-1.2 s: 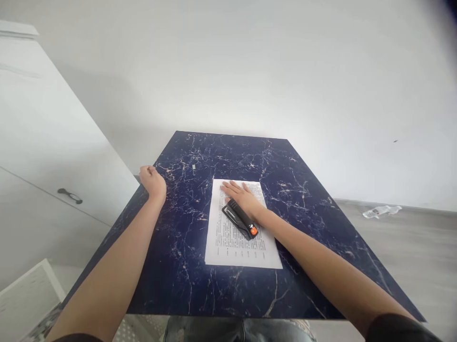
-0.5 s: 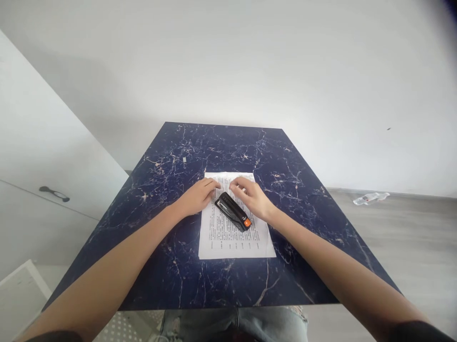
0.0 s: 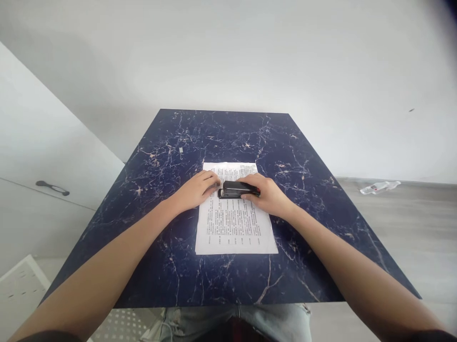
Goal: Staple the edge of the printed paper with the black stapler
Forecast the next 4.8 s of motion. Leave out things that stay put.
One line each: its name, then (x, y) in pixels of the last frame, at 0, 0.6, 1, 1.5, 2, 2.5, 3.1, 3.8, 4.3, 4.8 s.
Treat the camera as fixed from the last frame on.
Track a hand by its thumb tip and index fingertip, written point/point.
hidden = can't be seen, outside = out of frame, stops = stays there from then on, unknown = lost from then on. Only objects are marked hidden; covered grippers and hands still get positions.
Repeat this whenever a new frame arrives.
left hand: (216, 187)/(220, 187) (202, 182)/(218, 181) (171, 160)/(177, 156) (177, 163)/(183, 156) (177, 164)/(180, 157) (181, 164)/(185, 155) (210, 173)/(216, 171) (207, 174)/(207, 167) (231, 204)/(236, 200) (220, 190)/(221, 188)
right hand: (244, 195)/(236, 184) (257, 189)/(244, 174) (245, 197)/(239, 184) (245, 197)/(240, 189) (245, 197)/(240, 189) (245, 197)/(240, 189) (249, 197)/(236, 194) (246, 191)/(247, 183) (238, 209)/(234, 204) (261, 178)/(258, 177)

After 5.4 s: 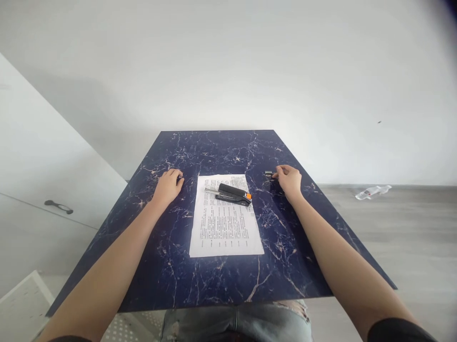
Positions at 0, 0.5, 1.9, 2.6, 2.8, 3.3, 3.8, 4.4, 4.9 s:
black stapler with orange button: (233, 195) (233, 195) (233, 195) (233, 196) (233, 195) (236, 196) (229, 217) (270, 180) (263, 189)
printed paper sheets: (225, 216) (225, 216) (225, 216) (225, 216) (225, 216) (225, 216) (225, 216) (228, 217) (216, 200)
left hand: (182, 179)/(184, 176) (184, 178)/(186, 179) (216, 195)/(220, 195) (216, 194)/(219, 195) (216, 195)/(219, 195) (211, 204)/(218, 193) (222, 228)/(225, 211) (203, 194)/(197, 193) (193, 180)/(191, 181)
right hand: (276, 169)/(274, 170) (272, 170)/(269, 173) (233, 197)/(229, 190) (233, 197)/(228, 189) (233, 197)/(228, 190) (238, 196)/(232, 189) (228, 219)/(219, 211) (265, 181)/(264, 175) (259, 176)/(272, 186)

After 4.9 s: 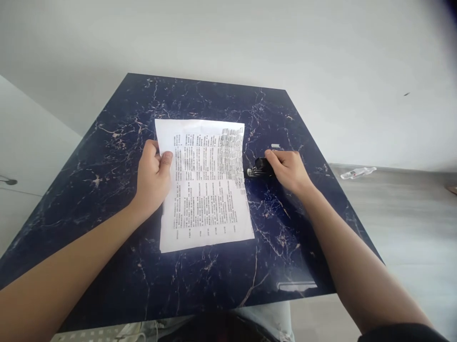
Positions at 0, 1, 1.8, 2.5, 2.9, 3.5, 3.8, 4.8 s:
black stapler with orange button: (264, 167) (246, 174) (245, 174) (239, 177) (240, 176) (263, 167) (210, 188) (282, 215)
printed paper sheets: (204, 185) (202, 189) (198, 186) (198, 187) (201, 190) (208, 199) (204, 202) (273, 212)
left hand: (171, 153)/(167, 153) (176, 158)/(171, 159) (176, 157)/(171, 159) (177, 158)/(172, 159) (176, 159)/(173, 160) (178, 168)/(174, 157) (178, 167)/(172, 157) (149, 138)/(147, 145)
right hand: (266, 152)/(283, 166) (254, 159)/(252, 170) (250, 161)/(248, 176) (242, 166)/(245, 180) (244, 164)/(250, 179) (253, 171)/(266, 176) (207, 190)/(218, 195) (270, 164)/(271, 147)

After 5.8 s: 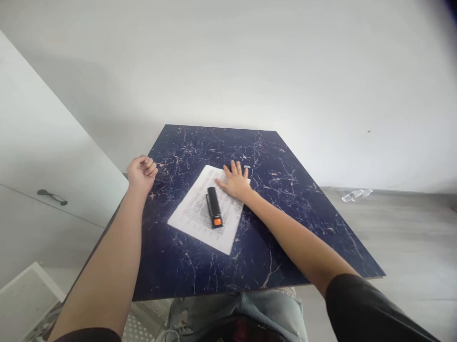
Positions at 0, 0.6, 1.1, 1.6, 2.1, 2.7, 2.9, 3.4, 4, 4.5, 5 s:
black stapler with orange button: (214, 207) (214, 214) (186, 210) (227, 217) (230, 218) (225, 215) (229, 214) (241, 201) (237, 204) (236, 205) (242, 188)
printed paper sheets: (211, 209) (207, 214) (179, 212) (220, 217) (225, 216) stops
silver strip of staples: (247, 167) (213, 164) (184, 162) stops
left hand: (148, 160)/(143, 165) (140, 160)/(136, 166) (139, 158)/(135, 167) (152, 159)/(148, 166) (212, 184)/(214, 178) (211, 185)/(213, 180) (211, 185)/(213, 179) (211, 185)/(211, 179) (210, 187)/(210, 182) (202, 170)/(208, 174) (225, 180)/(229, 178)
right hand: (215, 179)/(224, 166) (194, 184)/(199, 167) (178, 184)/(178, 171) (221, 200)/(217, 184) (225, 198)/(223, 182) (231, 226)/(230, 216) (242, 216)/(234, 209) (248, 201)/(239, 194) (249, 194)/(239, 195) (244, 209)/(235, 197) (254, 202)/(241, 198)

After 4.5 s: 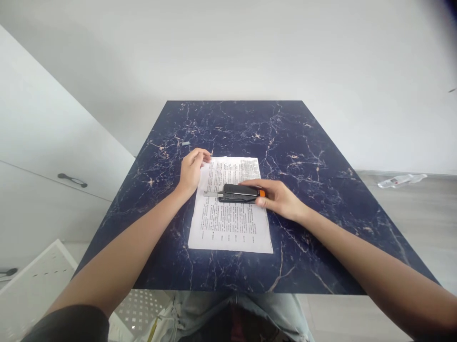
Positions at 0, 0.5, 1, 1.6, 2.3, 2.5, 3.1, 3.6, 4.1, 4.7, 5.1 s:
black stapler with orange button: (242, 194) (251, 174) (267, 169) (247, 195) (241, 194) (241, 194) (241, 194) (241, 194) (254, 182) stops
short strip of staples: hidden hidden (216, 156) (254, 155) (288, 155) (290, 153) (294, 151) (293, 149) stops
silver strip of staples: (186, 143) (186, 143) (186, 143) (186, 143) (188, 149) (188, 150) (196, 146) hidden hidden hidden hidden
left hand: (201, 152)/(210, 157) (228, 164)/(234, 161) (216, 157)/(220, 155) (236, 187)/(242, 190) (186, 152)/(188, 144) (188, 153)/(189, 151) (195, 149)/(200, 145) (211, 159)/(220, 159) (231, 179)/(234, 173) (233, 186)/(238, 180) (234, 186)/(238, 181)
right hand: (250, 201)/(240, 185) (265, 193)/(247, 188) (276, 175)/(270, 161) (254, 198)/(256, 173) (297, 158)/(291, 158) (296, 156)/(292, 156) (297, 153)/(289, 150) (281, 157)/(273, 156) (258, 188)/(253, 180) stops

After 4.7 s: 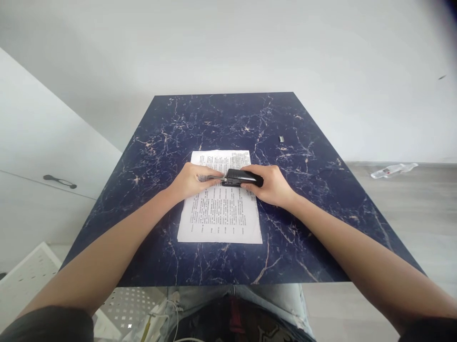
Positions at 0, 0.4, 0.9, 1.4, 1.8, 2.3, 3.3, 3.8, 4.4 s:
black stapler with orange button: (242, 179) (242, 178) (243, 178) (247, 177) (239, 189) (267, 160) (270, 173) (261, 174) (252, 173)
printed paper sheets: (220, 197) (220, 197) (220, 197) (220, 197) (220, 197) (220, 195) (219, 179) stops
left hand: (219, 181)/(224, 175) (220, 181)/(224, 176) (221, 181)/(224, 176) (210, 183)/(221, 178) (221, 187)/(227, 181) (201, 160)/(196, 157) (196, 149)/(190, 150) (200, 152)/(193, 151) (202, 153)/(195, 155)
right hand: (245, 184)/(240, 175) (246, 184)/(239, 174) (245, 184)/(240, 175) (248, 183)/(243, 174) (240, 195)/(235, 186) (265, 165)/(265, 157) (268, 176)/(262, 173) (259, 160)/(255, 173) (254, 162)/(252, 171)

